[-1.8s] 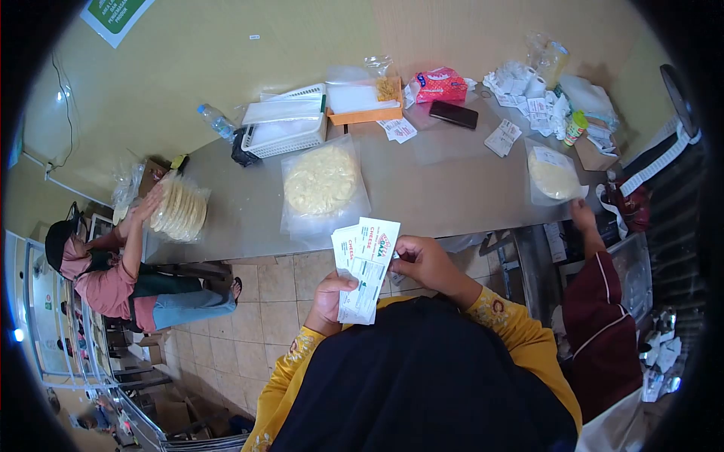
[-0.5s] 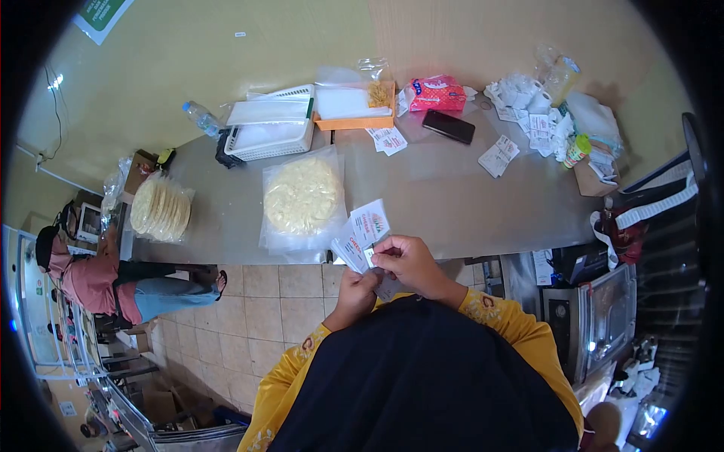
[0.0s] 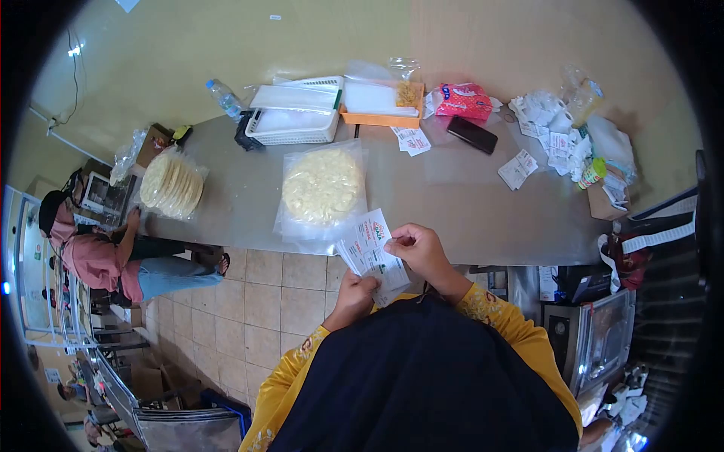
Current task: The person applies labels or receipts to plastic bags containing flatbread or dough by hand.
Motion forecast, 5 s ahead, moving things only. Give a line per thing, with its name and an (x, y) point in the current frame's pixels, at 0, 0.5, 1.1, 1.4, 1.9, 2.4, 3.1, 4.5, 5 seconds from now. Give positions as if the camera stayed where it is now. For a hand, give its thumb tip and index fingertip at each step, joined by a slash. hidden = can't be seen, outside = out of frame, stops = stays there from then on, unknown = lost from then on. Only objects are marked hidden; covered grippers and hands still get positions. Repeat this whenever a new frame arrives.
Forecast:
stack of white printed labels: (366, 255) (320, 282) (284, 281) (279, 274) (252, 259) (234, 254) (240, 255) (226, 247) (251, 234)
bagged round flatbread: (322, 186) (322, 186) (322, 186) (322, 186) (322, 186) (322, 186) (322, 186) (325, 183) (476, 224)
white printed label: (381, 249) (346, 276) (334, 271) (344, 259) (346, 272) (327, 266) (348, 249) (334, 175) (475, 185)
left hand: (378, 283)/(379, 255) (333, 295)/(333, 279) (296, 282)/(295, 272) (284, 275)/(282, 267) (259, 261)/(259, 252) (239, 260)/(243, 251) (244, 259)/(249, 251) (229, 253)/(231, 240) (254, 248)/(259, 220)
right hand: (388, 246)/(393, 237) (345, 270)/(350, 272) (332, 262)/(333, 268) (344, 247)/(346, 252) (339, 260)/(341, 265) (311, 260)/(312, 263) (331, 243)/(332, 246) (331, 192)/(332, 186) (502, 205)/(496, 199)

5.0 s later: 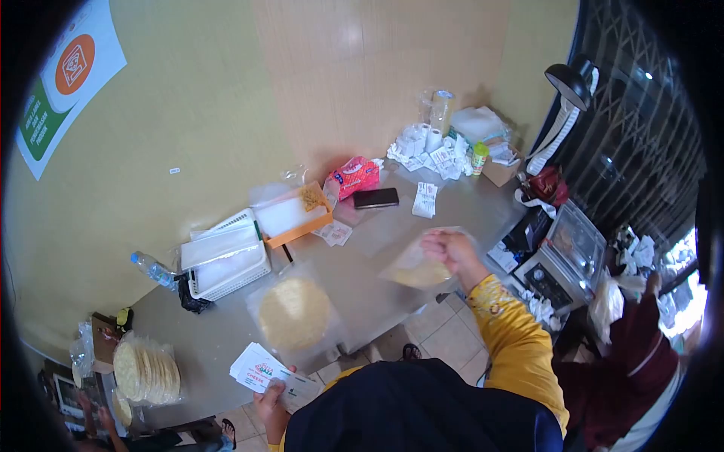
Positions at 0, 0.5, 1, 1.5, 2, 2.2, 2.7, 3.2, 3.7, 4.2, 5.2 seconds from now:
stack of white printed labels: (269, 376) (383, 284) (400, 288) (380, 342) (321, 385) (309, 395) (313, 407) (314, 409) (353, 353) (375, 316) (365, 337)
bagged round flatbread: (424, 261) (484, 193) stops
bagged round flatbread: (294, 314) (294, 314) (294, 314) (294, 314) (294, 314) (294, 314) (294, 314) (295, 310) (379, 282) (384, 279) (384, 279)
white printed label: (403, 235) (483, 186) stops
white printed label: hidden (392, 279) (411, 283) (388, 345) (322, 398) (308, 407) (313, 415) (317, 413) (359, 353) (383, 312) (377, 331)
left hand: (281, 386)/(266, 362) (398, 291)/(383, 270) (409, 295)/(401, 274) (387, 350)/(389, 325) (299, 385)/(323, 366) (293, 401)/(314, 381) (294, 413)/(307, 394) (296, 411)/(310, 394) (333, 353)/(351, 341) (376, 315)/(379, 309) (376, 343)/(370, 332)
right hand: (436, 233)/(430, 232) (488, 202)/(487, 195) (420, 273)/(422, 267) (407, 318)/(405, 314) (347, 392)/(348, 389) (329, 415)/(331, 412) (328, 402)/(333, 387) (339, 313)/(344, 318) (415, 260)/(420, 256) (398, 321)/(398, 317) (386, 332)/(385, 327)

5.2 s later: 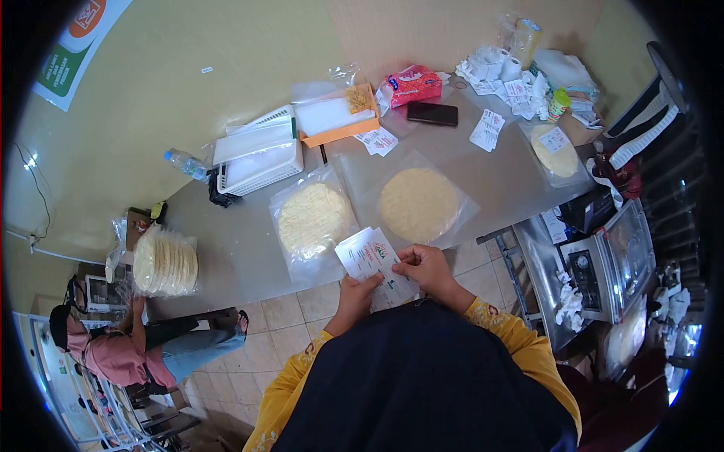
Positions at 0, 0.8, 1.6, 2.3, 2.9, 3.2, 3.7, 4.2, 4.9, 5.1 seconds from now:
stack of white printed labels: (372, 267) (357, 281) (371, 264) (376, 263) (366, 261) (380, 255) (391, 238) (393, 229) (333, 304) (322, 316)
bagged round flatbread: (419, 205) (419, 205) (419, 205) (419, 205) (419, 205) (421, 203) (542, 152) (557, 149) stops
white printed label: (382, 266) (422, 272) (458, 252) (429, 202) (422, 201) (423, 199) (501, 161) (552, 135) stops
white printed label: hidden hidden hidden hidden hidden hidden hidden (393, 233) (334, 306) (322, 318)
left hand: (380, 277)/(379, 262) (362, 289)/(362, 272) (377, 273)/(372, 262) (384, 269)/(378, 259) (375, 272)/(369, 262) (386, 264)/(378, 255) (397, 248)/(391, 235) (393, 239)/(397, 218) (332, 314)/(344, 288) (316, 324)/(333, 303)
right hand: (396, 268)/(398, 261) (431, 268)/(432, 267) (463, 249)/(463, 248) (433, 208)/(435, 210) (446, 223)/(435, 219) (455, 191)/(445, 188) (563, 136)/(556, 130) (470, 202)/(467, 192) (364, 286)/(356, 280) (353, 310)/(342, 306)

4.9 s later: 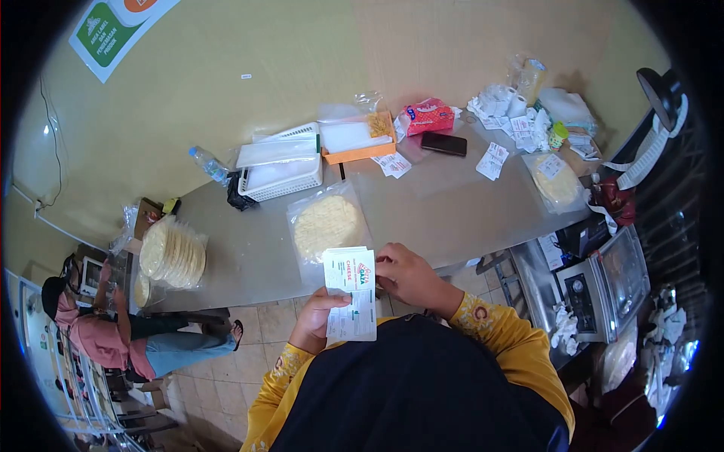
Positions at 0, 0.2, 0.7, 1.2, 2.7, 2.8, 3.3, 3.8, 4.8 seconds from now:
stack of white printed labels: (350, 293) (335, 307) (300, 308) (291, 312) (366, 273) (380, 266) (405, 254) (401, 270) (380, 278)
bagged round flatbread: (328, 227) (328, 227) (328, 227) (328, 227) (418, 223) (427, 222) stops
white printed label: (350, 295) (337, 307) (311, 304) (305, 307) (369, 277) (381, 269) (413, 259) (409, 273) (451, 244)
left hand: (348, 301)/(361, 280) (330, 313)/(346, 297) (300, 313)/(306, 298) (285, 312)/(302, 302) (359, 267)/(368, 261) (373, 260)/(381, 255) (415, 259)/(413, 249) (406, 277)/(405, 266) (391, 284)/(390, 274)
right hand: (380, 277)/(374, 270) (366, 301)/(358, 295) (338, 307)/(341, 301) (302, 331)/(306, 329) (445, 219)/(451, 215) (428, 244)/(433, 239) (429, 258)/(429, 257) (421, 267)/(425, 270) (462, 246)/(462, 247)

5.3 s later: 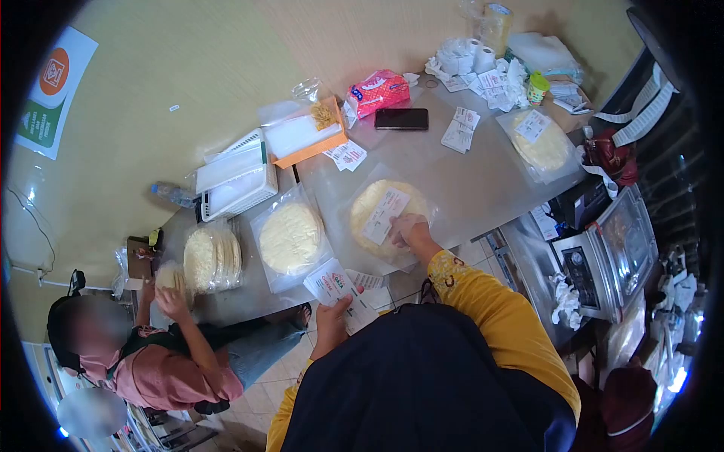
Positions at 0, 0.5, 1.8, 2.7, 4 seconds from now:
stack of white printed labels: (339, 294) (344, 282) (350, 266) (293, 336) (270, 320)
bagged round flatbread: (388, 217) (390, 217) (538, 137) stops
white printed label: (386, 216) (384, 217) (529, 119) stops
white printed label: hidden hidden (353, 269) (293, 338) (272, 323)
left hand: (350, 297)/(349, 284) (352, 285)/(350, 272) (351, 265)/(360, 249) (281, 329)/(304, 321) (257, 328)/(282, 308)
right hand: (389, 222)/(391, 225) (419, 222)/(410, 218) (387, 247)/(385, 241) (313, 321)/(306, 312) (281, 341)/(285, 339)

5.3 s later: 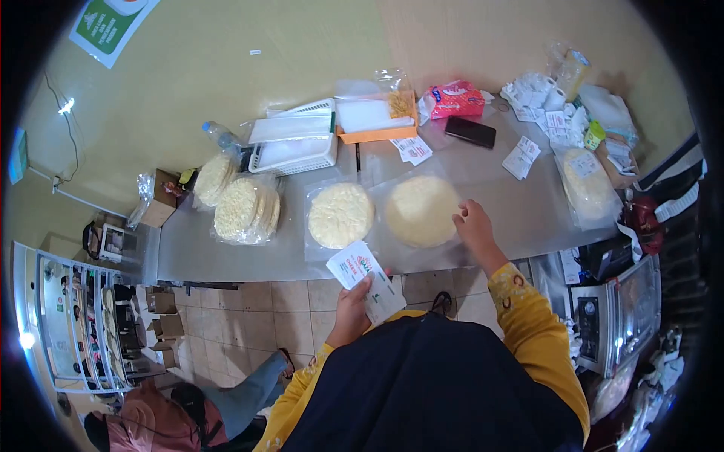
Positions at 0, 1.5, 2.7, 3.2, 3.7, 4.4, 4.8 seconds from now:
stack of white printed labels: (365, 280) (327, 302) (353, 281) (379, 270) (387, 267) (380, 262) (380, 262)
bagged round flatbread: (423, 210) (447, 210) stops
white printed label: (368, 281) (351, 309) (455, 292) (465, 261) (446, 220) (455, 214) (449, 205)
left hand: (369, 280)/(374, 267) (342, 317)/(345, 302) (362, 288)/(363, 267) (389, 275)/(387, 258) (397, 270)/(393, 256) (390, 267)/(386, 250) (390, 266)/(387, 252)
right hand: (458, 212)/(462, 212) (362, 315)/(370, 315) (461, 293)/(460, 294) (472, 263)/(471, 266) (452, 223)/(450, 223) (456, 218)/(453, 219) (451, 210)/(448, 212)

